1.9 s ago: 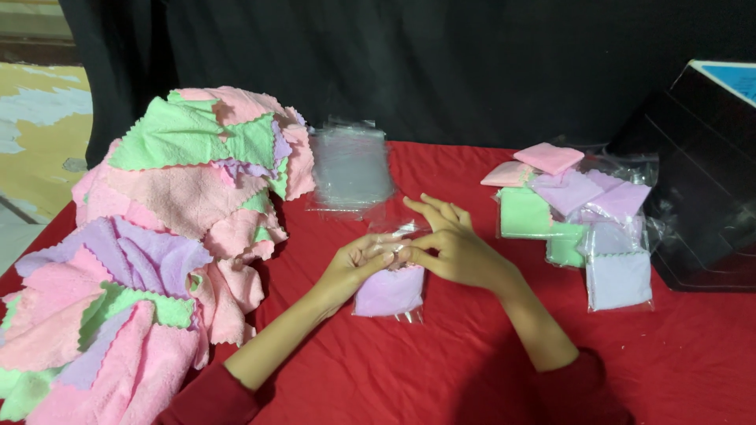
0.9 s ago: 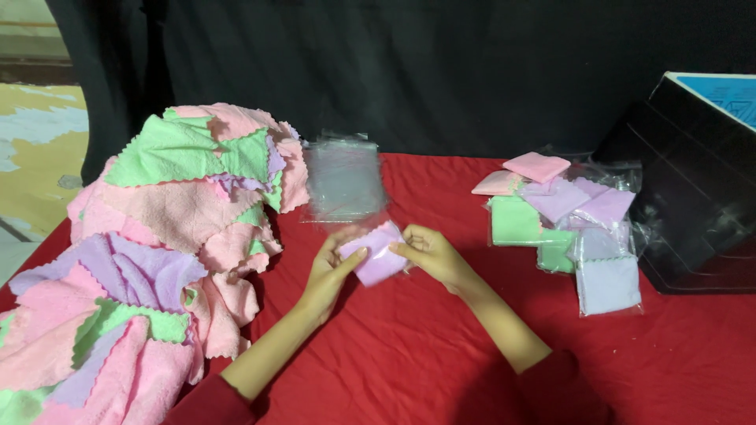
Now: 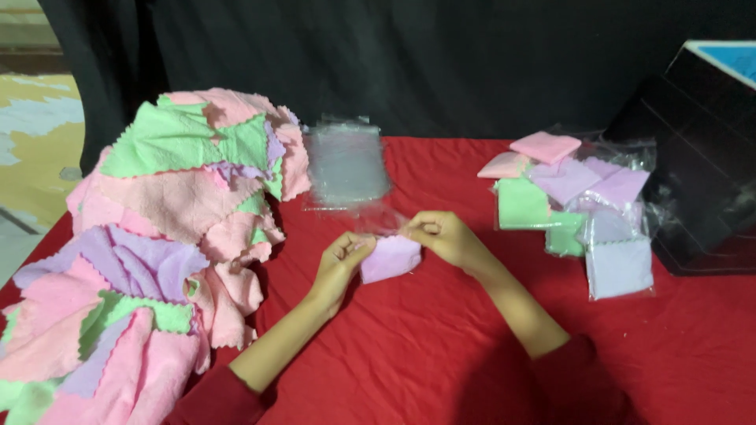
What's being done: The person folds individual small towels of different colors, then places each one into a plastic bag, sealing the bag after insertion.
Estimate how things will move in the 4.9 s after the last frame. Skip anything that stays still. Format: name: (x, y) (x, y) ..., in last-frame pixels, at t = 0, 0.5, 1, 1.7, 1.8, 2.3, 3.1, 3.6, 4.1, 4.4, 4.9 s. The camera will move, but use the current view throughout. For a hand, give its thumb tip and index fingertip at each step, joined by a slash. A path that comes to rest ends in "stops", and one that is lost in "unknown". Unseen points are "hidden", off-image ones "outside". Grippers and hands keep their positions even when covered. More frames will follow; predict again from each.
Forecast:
purple towel in clear plastic bag: (390, 256) (404, 268) (398, 273) (443, 228) (500, 182) (542, 144) stops
green and pink two-sided towel: (163, 144) (163, 144) (163, 144) (163, 144) (163, 144) (172, 141) (179, 141) (431, 302) (395, 197) (389, 268) (385, 298)
left hand: (372, 243)/(374, 241) (390, 259)/(378, 226) (418, 311)/(397, 253) (346, 240)/(349, 228) (316, 225)/(312, 221) (213, 162)/(215, 159) (238, 164)/(239, 145) (373, 228)/(392, 237) (307, 184)/(310, 186) (304, 294)/(307, 296) (380, 283)/(377, 257)
right hand: (405, 231)/(401, 228) (427, 246)/(438, 209) (398, 287)/(396, 249) (472, 216)/(465, 203) (529, 181)/(528, 174) (432, 247)/(432, 231) (415, 269)/(408, 254) (446, 266)/(443, 257) (476, 204)/(470, 197) (458, 302)/(450, 299) (386, 301)/(382, 268)

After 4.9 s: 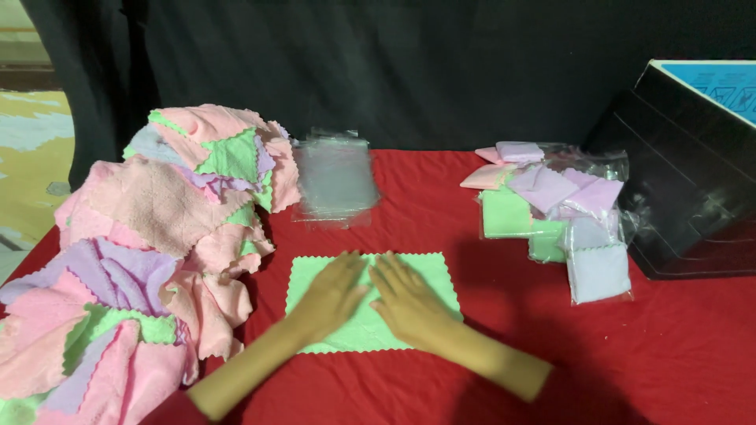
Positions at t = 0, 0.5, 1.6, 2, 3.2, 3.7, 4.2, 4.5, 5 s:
green and pink two-sided towel: (372, 302) (374, 302) (390, 301) (389, 300) (384, 301) (363, 296) (360, 302) stops
left hand: (368, 288)/(365, 263) (350, 299)/(338, 265) (392, 299)/(376, 306) (374, 296)/(367, 263) (369, 283)/(366, 262) (343, 259)/(339, 266) (351, 285)/(353, 251) (359, 323)/(348, 258) (357, 337)/(348, 258)
right hand: (373, 306)/(370, 273) (404, 297)/(411, 263) (382, 276)/(372, 297) (376, 293)/(379, 270) (423, 299)/(408, 298) (348, 330)/(337, 331) (347, 293)/(355, 257) (355, 319)/(362, 264) (375, 358)/(372, 282)

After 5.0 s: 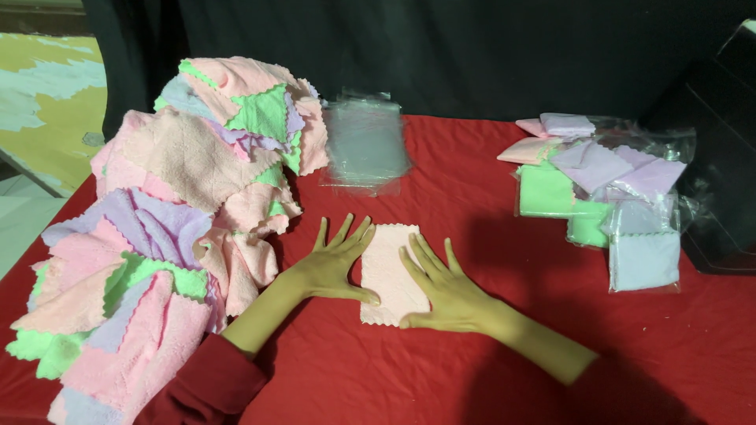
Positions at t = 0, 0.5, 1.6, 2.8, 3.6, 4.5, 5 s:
green and pink two-sided towel: (392, 275) (396, 273) (392, 261) (410, 250) (416, 254) stops
clear plastic bag: hidden hidden hidden hidden hidden (424, 209) (405, 234)
left hand: (382, 307)/(376, 227) (377, 331)/(383, 301) (376, 246)/(367, 253) (410, 239)/(412, 226) (412, 229)/(400, 214) (413, 249)/(419, 242) (384, 219)/(396, 222)
right hand: (398, 329)/(399, 252) (434, 326)/(417, 278) (409, 248)/(407, 249) (417, 255)/(413, 224) (437, 252)/(441, 220) (438, 208)/(442, 190) (419, 228)/(417, 202)

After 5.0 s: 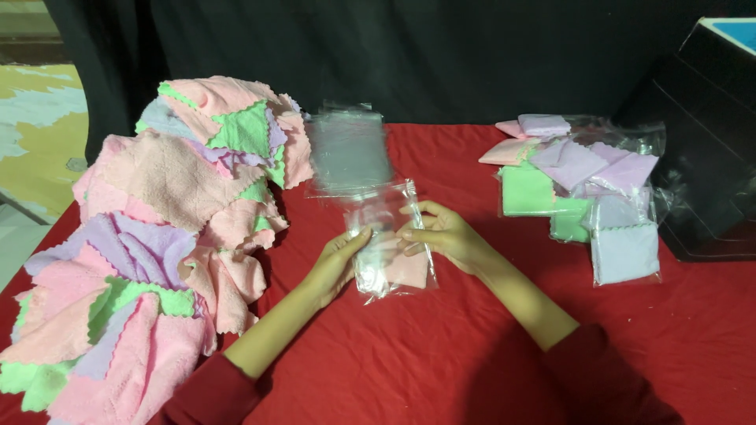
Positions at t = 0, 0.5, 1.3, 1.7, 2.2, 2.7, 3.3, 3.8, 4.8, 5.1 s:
green and pink two-sided towel: (399, 262) (397, 258) (434, 191) (412, 224) (415, 239) (426, 249) (430, 262) (429, 269) (412, 273) (408, 278)
clear plastic bag: (391, 242) (402, 303) (409, 294) (411, 301) (403, 307) (396, 308) (395, 312) (391, 316) (389, 322) (390, 324)
left hand: (369, 228)/(382, 231) (398, 268)/(405, 270) (400, 276)/(411, 274) (403, 280)/(413, 273) (400, 276)/(410, 257) (392, 256)/(407, 247) (390, 260)/(410, 255) (396, 267)/(415, 266) (402, 287)/(411, 270) (403, 288)/(410, 272)
right hand: (404, 235)/(401, 209) (412, 256)/(407, 239) (440, 206)/(453, 140) (417, 235)/(414, 173) (422, 249)/(411, 183) (411, 243)/(401, 209) (416, 253)/(398, 241) (416, 261)/(398, 249) (397, 262)/(391, 236) (392, 267)/(385, 245)

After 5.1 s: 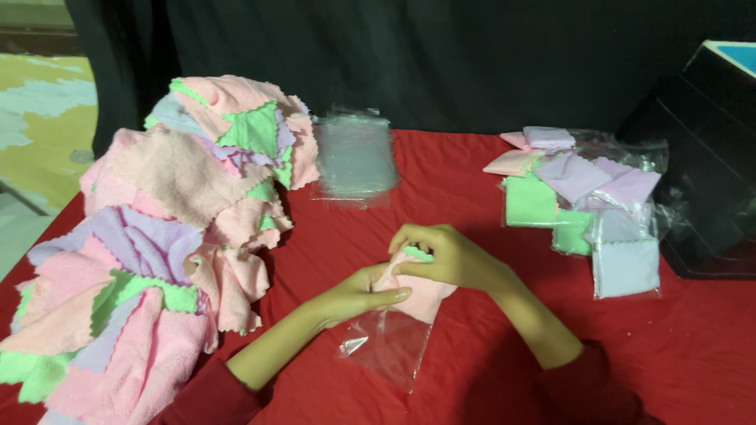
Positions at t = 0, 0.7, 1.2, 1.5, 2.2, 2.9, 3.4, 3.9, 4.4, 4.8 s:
green and pink two-sided towel: (413, 284) (405, 275) (397, 279) (401, 278) (394, 301) (382, 251) (369, 238) (385, 263) (387, 264) (386, 272)
clear plastic bag: (393, 329) (395, 312) (390, 306) (395, 301) (394, 289) (380, 240) (365, 231) (383, 251) (385, 252) (383, 258)
left hand: (408, 294)/(415, 279) (405, 278)/(410, 255) (399, 268)/(404, 249) (401, 264)/(407, 242) (393, 250)/(403, 227) (364, 237)/(362, 206) (365, 230)/(361, 224) (366, 238)/(370, 239) (373, 241)/(375, 237) (371, 233)/(338, 222)
right hand: (398, 273)/(392, 251) (409, 266)/(404, 236) (403, 273)/(410, 261) (409, 270)/(410, 253) (397, 263)/(402, 285) (397, 247)/(395, 230) (397, 261)/(396, 247) (404, 236)/(400, 228) (407, 236)/(406, 225) (417, 221)/(417, 212)

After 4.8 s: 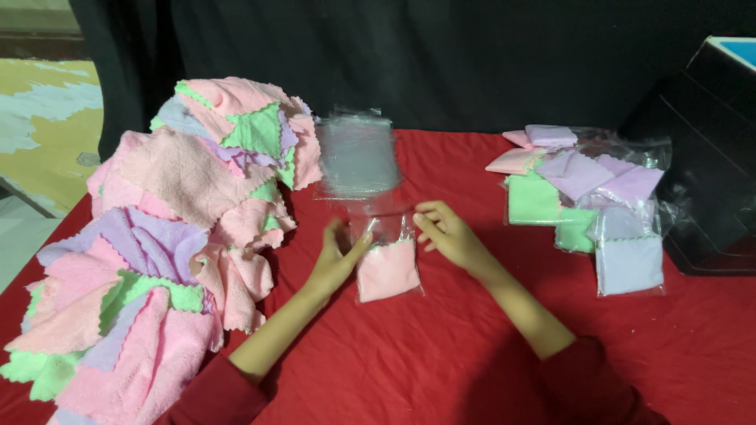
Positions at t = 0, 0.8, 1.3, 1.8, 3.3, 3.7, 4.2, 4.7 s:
green and pink two-sided towel: (387, 269) (388, 275) (497, 173) (600, 148) stops
clear plastic bag: (385, 255) (384, 262) (504, 163) (608, 144) stops
pale pink towel: (181, 175) (181, 175) (181, 175) (169, 175) (407, 205) (399, 278) stops
left hand: (373, 230)/(339, 220) (377, 255)/(366, 231) (293, 206)/(290, 196) (219, 205)/(220, 212) (336, 223)/(336, 220) (348, 317)/(346, 311) (386, 277)/(371, 242) (324, 288)/(306, 273)
right hand: (418, 218)/(418, 210) (398, 252)/(395, 226) (536, 170)/(531, 154) (524, 162)/(543, 142) (472, 224)/(483, 216) (460, 327)/(465, 308) (402, 285)/(411, 249) (461, 256)/(473, 231)

